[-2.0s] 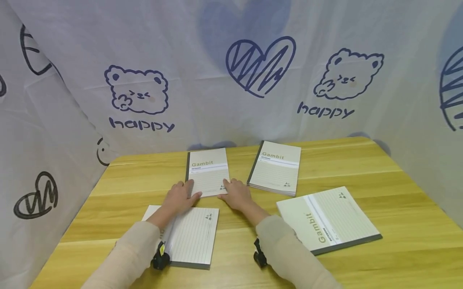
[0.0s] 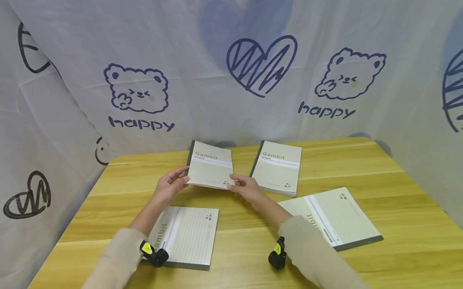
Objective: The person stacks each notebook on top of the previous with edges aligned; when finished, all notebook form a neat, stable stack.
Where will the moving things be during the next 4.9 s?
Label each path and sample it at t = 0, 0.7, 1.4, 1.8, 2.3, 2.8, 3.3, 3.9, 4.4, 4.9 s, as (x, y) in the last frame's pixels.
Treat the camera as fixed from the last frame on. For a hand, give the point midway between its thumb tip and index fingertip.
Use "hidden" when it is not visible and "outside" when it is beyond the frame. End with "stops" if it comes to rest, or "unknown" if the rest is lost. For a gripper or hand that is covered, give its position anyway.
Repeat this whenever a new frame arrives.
cream Gambit notebook: (211, 165) (227, 164) (254, 160) (268, 160) (279, 161) (278, 163) stops
left hand: (189, 171) (204, 172) (229, 168) (242, 168) (253, 167) (253, 169) stops
right hand: (227, 178) (245, 177) (270, 175) (282, 176) (290, 178) stops

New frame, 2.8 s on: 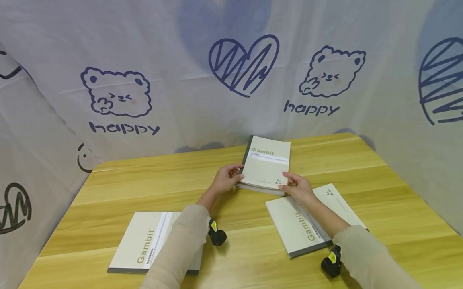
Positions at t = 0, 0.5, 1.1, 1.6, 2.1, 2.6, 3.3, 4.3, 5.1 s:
left hand: (241, 169) (240, 170) (240, 172) (240, 173) (240, 173) (249, 173) (278, 213) (289, 235) (289, 236)
right hand: (277, 178) (276, 178) (275, 178) (275, 178) (275, 178) (290, 169) (302, 188) (301, 191) (305, 191)

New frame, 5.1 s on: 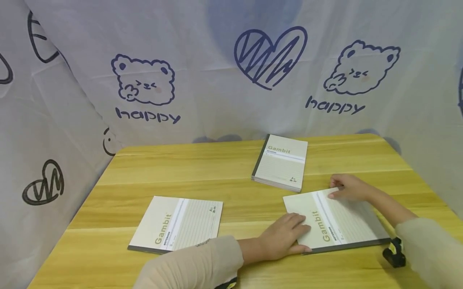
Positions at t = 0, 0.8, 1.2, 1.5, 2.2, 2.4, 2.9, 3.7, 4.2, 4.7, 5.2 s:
cream Gambit notebook: (335, 218) (334, 215) (333, 207) (319, 192) (293, 164) (292, 166) (290, 165) (288, 158) stops
left hand: (304, 233) (306, 232) (302, 220) (298, 219) (289, 196) (281, 194) (264, 179) (260, 165) (258, 161) stops
right hand: (323, 190) (332, 184) (333, 176) (329, 168) (314, 155) (313, 163) (306, 174) (299, 169) stops

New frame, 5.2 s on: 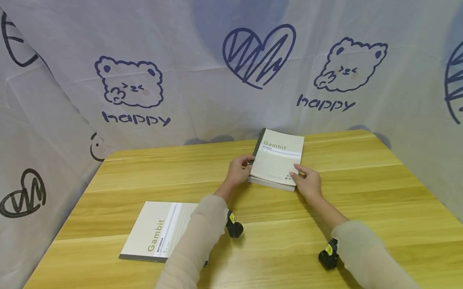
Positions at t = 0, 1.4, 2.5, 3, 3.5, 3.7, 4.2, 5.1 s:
cream Gambit notebook: (169, 231) (169, 231) (169, 231) (169, 231) (169, 231) (169, 231) (171, 231) (180, 221)
left hand: (250, 161) (249, 165) (210, 157) (191, 171) (173, 189) (169, 198) (168, 204) (181, 193)
right hand: (289, 167) (288, 169) (260, 159) (233, 165) (208, 187) (201, 203) (200, 219) (206, 214)

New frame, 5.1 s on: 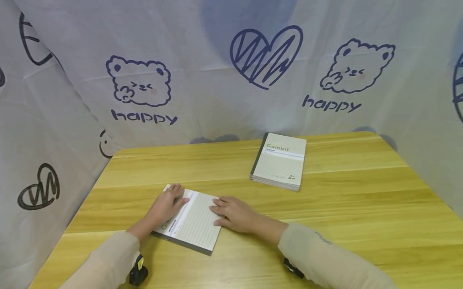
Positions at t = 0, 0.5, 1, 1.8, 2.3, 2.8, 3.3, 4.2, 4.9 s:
cream Gambit notebook: (186, 218) (193, 209) (198, 203) (202, 198) (205, 197) (204, 197) (203, 197) (204, 198) (202, 194)
left hand: (187, 190) (197, 183) (205, 179) (212, 175) (191, 164) (175, 188) (181, 196) (187, 196) (184, 193)
right hand: (211, 212) (219, 210) (224, 211) (224, 213) (225, 186) (221, 183) (221, 190) (218, 195) (218, 195)

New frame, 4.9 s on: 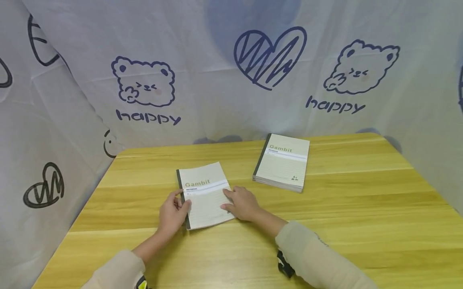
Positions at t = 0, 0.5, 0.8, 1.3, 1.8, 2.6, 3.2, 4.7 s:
cream Gambit notebook: (205, 194) (206, 189) (209, 185) (214, 178) (228, 171) (252, 169) (270, 164) (283, 159)
left hand: (188, 193) (191, 187) (193, 181) (197, 174) (208, 170) (233, 170) (250, 163) (261, 156)
right hand: (221, 195) (223, 192) (226, 191) (233, 185) (248, 177) (271, 175) (286, 169) (295, 165)

